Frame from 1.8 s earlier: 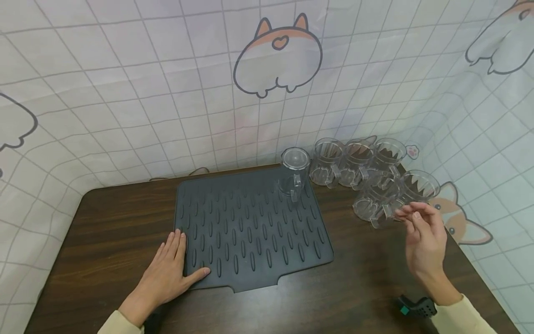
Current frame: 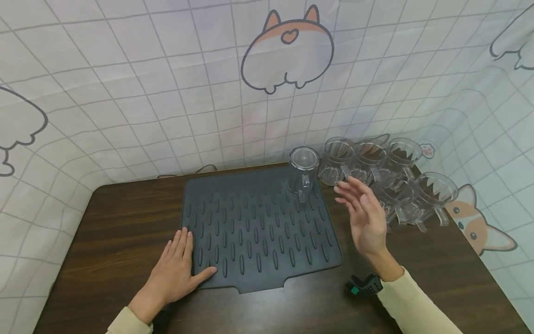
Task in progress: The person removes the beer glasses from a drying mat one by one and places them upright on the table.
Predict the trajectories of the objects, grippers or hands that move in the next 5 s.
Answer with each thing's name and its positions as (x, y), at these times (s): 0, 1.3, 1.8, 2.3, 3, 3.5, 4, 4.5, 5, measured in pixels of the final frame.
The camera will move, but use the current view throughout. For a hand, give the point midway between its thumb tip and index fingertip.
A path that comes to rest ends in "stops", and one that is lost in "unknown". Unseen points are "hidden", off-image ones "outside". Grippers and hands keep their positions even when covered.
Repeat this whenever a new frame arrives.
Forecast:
right hand: (350, 186) (319, 179) (311, 181) (305, 185) (299, 193) (300, 193) (302, 193) (305, 194) (311, 195)

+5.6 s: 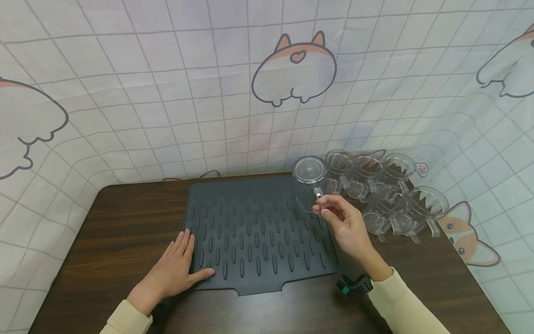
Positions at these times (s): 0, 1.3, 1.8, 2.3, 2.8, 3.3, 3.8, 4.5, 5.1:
clear beer glass with handle: (310, 183) (306, 195) (299, 203) (293, 211) (290, 216) (286, 219) (284, 220) (282, 219) (277, 217)
left hand: (206, 249) (223, 233) (237, 234) (250, 229) (261, 225) (264, 224) (264, 226) (260, 225) (256, 224)
right hand: (317, 206) (312, 222) (308, 229) (299, 237) (297, 244) (293, 248) (290, 251) (287, 249) (316, 221)

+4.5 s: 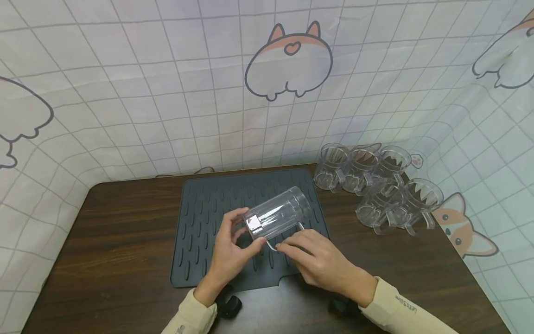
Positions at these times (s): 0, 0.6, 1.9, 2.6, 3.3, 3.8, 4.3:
clear beer glass with handle: (277, 214) (272, 213) (279, 209) (283, 210) (286, 213) (285, 212) (291, 207)
right hand: (283, 245) (311, 216) (317, 215) (305, 224) (309, 228) (310, 229) (317, 224)

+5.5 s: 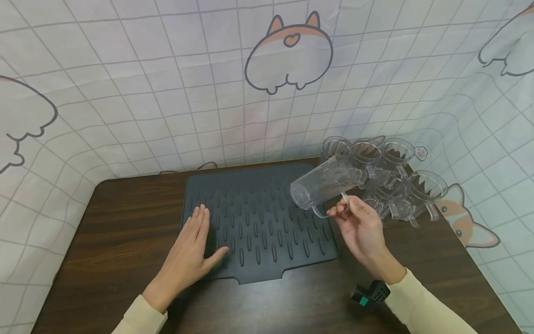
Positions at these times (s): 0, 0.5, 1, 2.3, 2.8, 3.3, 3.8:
clear beer glass with handle: (324, 183) (334, 184) (342, 188) (349, 194) stops
left hand: (219, 228) (207, 234) (204, 240) unknown
right hand: (343, 201) (346, 201) (351, 204) (355, 210) (354, 207) (361, 203) unknown

